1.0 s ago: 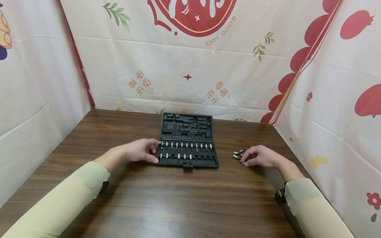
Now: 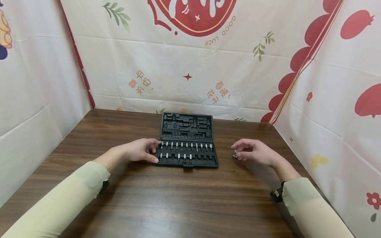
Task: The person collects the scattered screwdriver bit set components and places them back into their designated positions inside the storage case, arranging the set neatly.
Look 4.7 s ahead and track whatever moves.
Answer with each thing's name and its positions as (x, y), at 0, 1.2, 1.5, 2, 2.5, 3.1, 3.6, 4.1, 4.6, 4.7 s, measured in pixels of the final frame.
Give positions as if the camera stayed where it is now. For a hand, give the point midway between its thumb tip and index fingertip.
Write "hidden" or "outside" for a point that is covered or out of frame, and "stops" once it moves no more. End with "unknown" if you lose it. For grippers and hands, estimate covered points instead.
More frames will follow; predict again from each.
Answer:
silver screwdriver bit socket: (235, 153) (197, 146) (187, 147) (178, 152) (174, 154) (173, 155) stops
right hand: (241, 152) (204, 147) (193, 147) (184, 153) (181, 154) (179, 153) stops

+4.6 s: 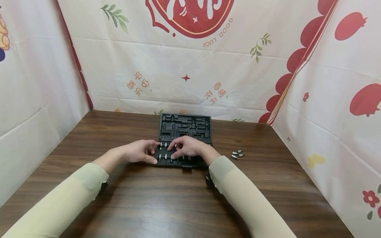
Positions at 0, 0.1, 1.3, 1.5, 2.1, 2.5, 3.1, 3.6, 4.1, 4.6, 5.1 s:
silver screwdriver bit socket: (239, 151) (239, 151) (239, 151) (239, 151) (239, 151) (239, 151) (239, 151) (239, 151) (240, 147) (235, 141) (219, 145)
right hand: (176, 154) (175, 154) (191, 146) (201, 145) (229, 146) (242, 147) (246, 149) (245, 151) (246, 148) (240, 140) (223, 146)

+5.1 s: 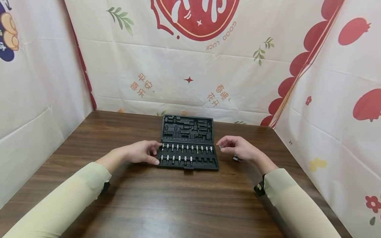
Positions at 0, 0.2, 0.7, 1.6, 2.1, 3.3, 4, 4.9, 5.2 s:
silver screwdriver bit socket: (221, 147) (214, 151) (205, 154) (197, 158) stops
right hand: (225, 148) (220, 151) (210, 155) (202, 159) (203, 159) (201, 157) (206, 154) (246, 154) (249, 157)

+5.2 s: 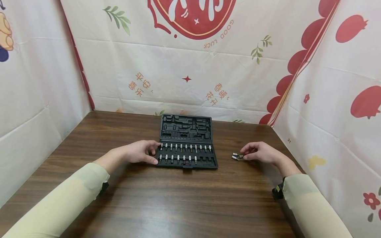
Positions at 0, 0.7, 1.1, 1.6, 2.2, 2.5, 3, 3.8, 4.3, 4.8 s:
silver screwdriver bit socket: (241, 157) (241, 157) (244, 158) (244, 152) (226, 151) (216, 153) (207, 155) (203, 158) stops
right hand: (248, 155) (248, 157) (250, 159) (248, 151) (230, 151) (222, 154) (212, 155) (208, 158) (207, 156) (205, 156)

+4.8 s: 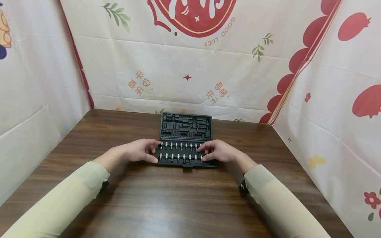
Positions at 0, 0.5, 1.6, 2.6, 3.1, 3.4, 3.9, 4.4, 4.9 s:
silver screwdriver bit socket: hidden hidden hidden (236, 158) (236, 159) (233, 158) (228, 156) (222, 155) (215, 156)
right hand: (206, 155) (206, 155) (230, 153) (242, 159) (242, 161) (239, 157) (232, 154) (227, 155) (221, 157)

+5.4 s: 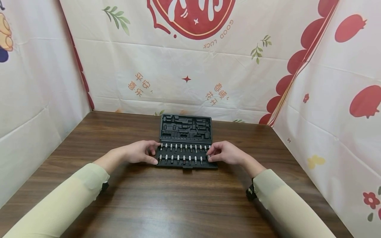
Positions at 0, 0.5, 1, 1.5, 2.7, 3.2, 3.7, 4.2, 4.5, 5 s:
right hand: (214, 158) (213, 158) (211, 155) (211, 156) (211, 156) (211, 155) (230, 149) (241, 151) (240, 155) (238, 152)

